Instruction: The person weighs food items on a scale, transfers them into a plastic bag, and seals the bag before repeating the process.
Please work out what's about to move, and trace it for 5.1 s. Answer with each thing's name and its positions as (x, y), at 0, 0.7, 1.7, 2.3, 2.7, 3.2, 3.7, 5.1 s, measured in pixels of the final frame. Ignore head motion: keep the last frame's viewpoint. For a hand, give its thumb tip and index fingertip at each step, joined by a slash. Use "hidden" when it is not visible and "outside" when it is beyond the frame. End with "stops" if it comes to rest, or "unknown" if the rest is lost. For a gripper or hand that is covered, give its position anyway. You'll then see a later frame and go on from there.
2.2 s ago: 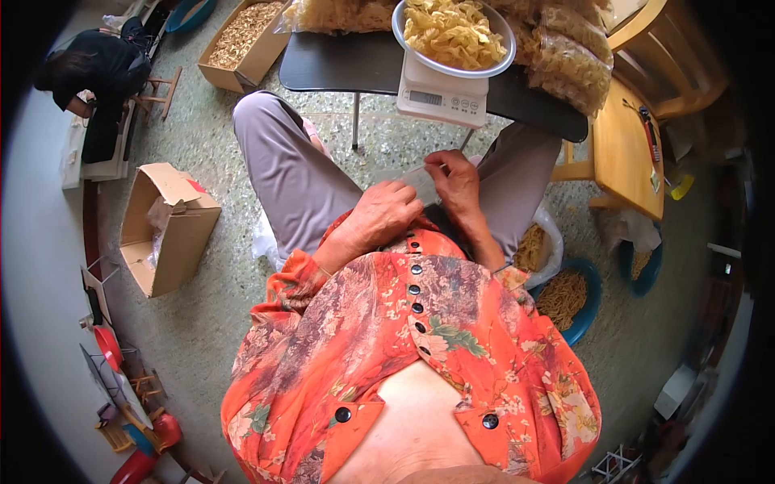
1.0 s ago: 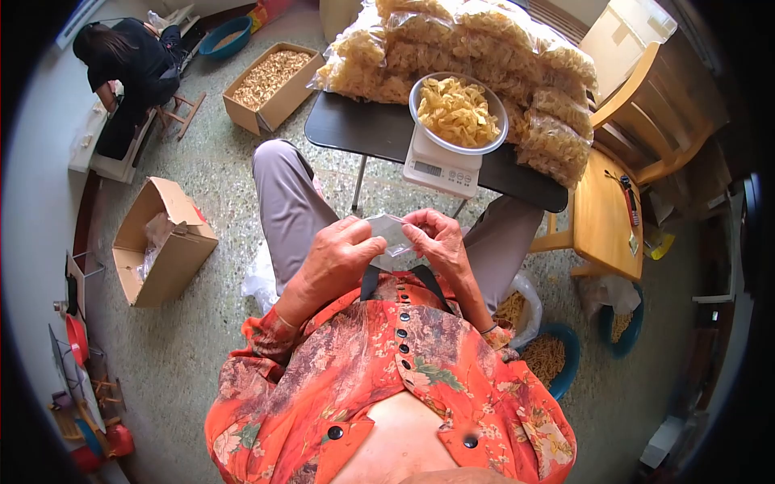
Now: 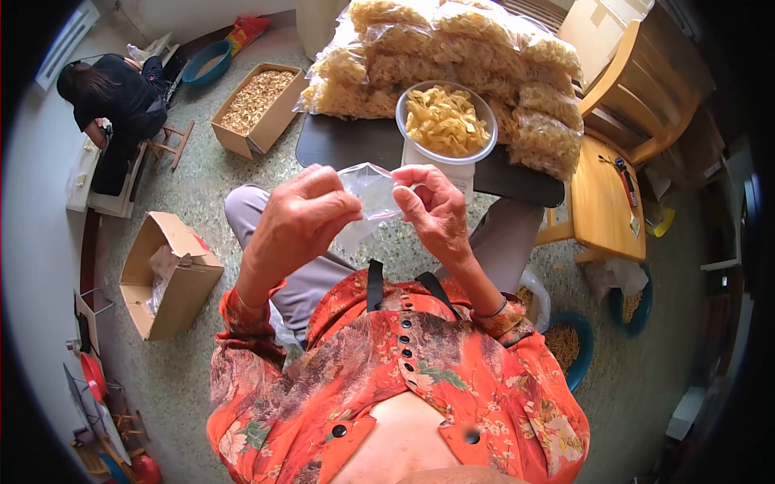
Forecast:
clear plastic zip bag: (367, 198) (366, 119) (383, 130) (387, 121) (393, 118) (399, 105) stops
thin yellow dried food strips: hidden hidden hidden (467, 71) (479, 63) (422, 53) hidden hidden
left hand: (358, 217)/(354, 208) (360, 124)/(355, 117) (390, 136)/(384, 127) (391, 132)/(392, 119) (392, 118)/(395, 111) (390, 121)/(402, 113) (394, 113)/(395, 107) (391, 121)/(392, 115)
right hand: (393, 193)/(397, 185) (472, 187)/(478, 183) (475, 96)/(474, 90) (486, 81)/(483, 79) (499, 61)/(498, 63) (441, 57)/(442, 58) (487, 89)/(490, 85) (503, 69)/(503, 64)

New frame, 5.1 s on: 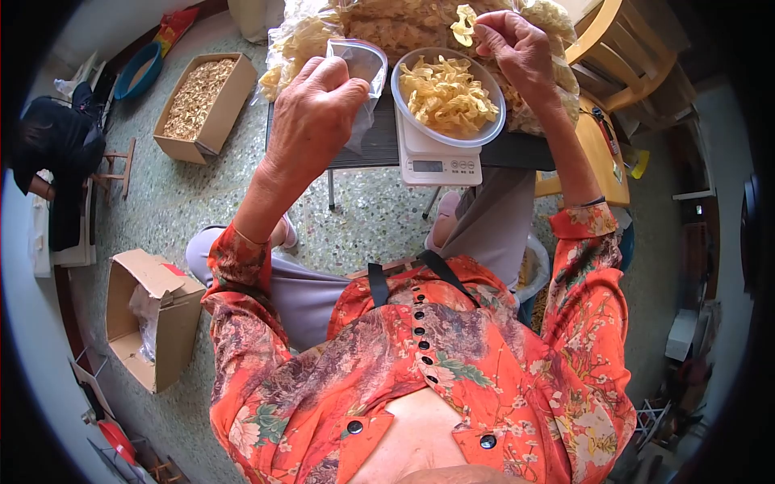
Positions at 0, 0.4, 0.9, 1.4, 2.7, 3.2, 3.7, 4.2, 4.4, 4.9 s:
clear plastic zip bag: (364, 79) (364, 73) (365, 111) (371, 110) hidden (365, 76) (370, 76) (367, 64) (359, 57) (365, 78)
curled yellow dried food piece: (464, 24) (392, 26) hidden hidden hidden hidden hidden hidden hidden hidden
curled yellow dried food strip: hidden hidden hidden hidden (470, 70) (484, 62) (463, 57) (378, 30) hidden hidden
left hand: (362, 97)/(362, 91) (369, 96)/(368, 89) (360, 86)/(358, 87) (373, 91)/(371, 85) (342, 78)/(344, 61) (371, 83)/(363, 74) (372, 87)/(369, 80) (377, 92)/(374, 83) (375, 90)/(373, 82) (372, 87)/(368, 79)
right hand: (478, 27)/(475, 21) (406, 31)/(406, 32) (471, 74)/(466, 55) (466, 88)/(459, 75) (478, 40)/(481, 33) (506, 31)/(506, 26) (484, 31)/(488, 29) (413, 10)/(417, 4) (380, 45)/(375, 29) (485, 115)/(483, 97)

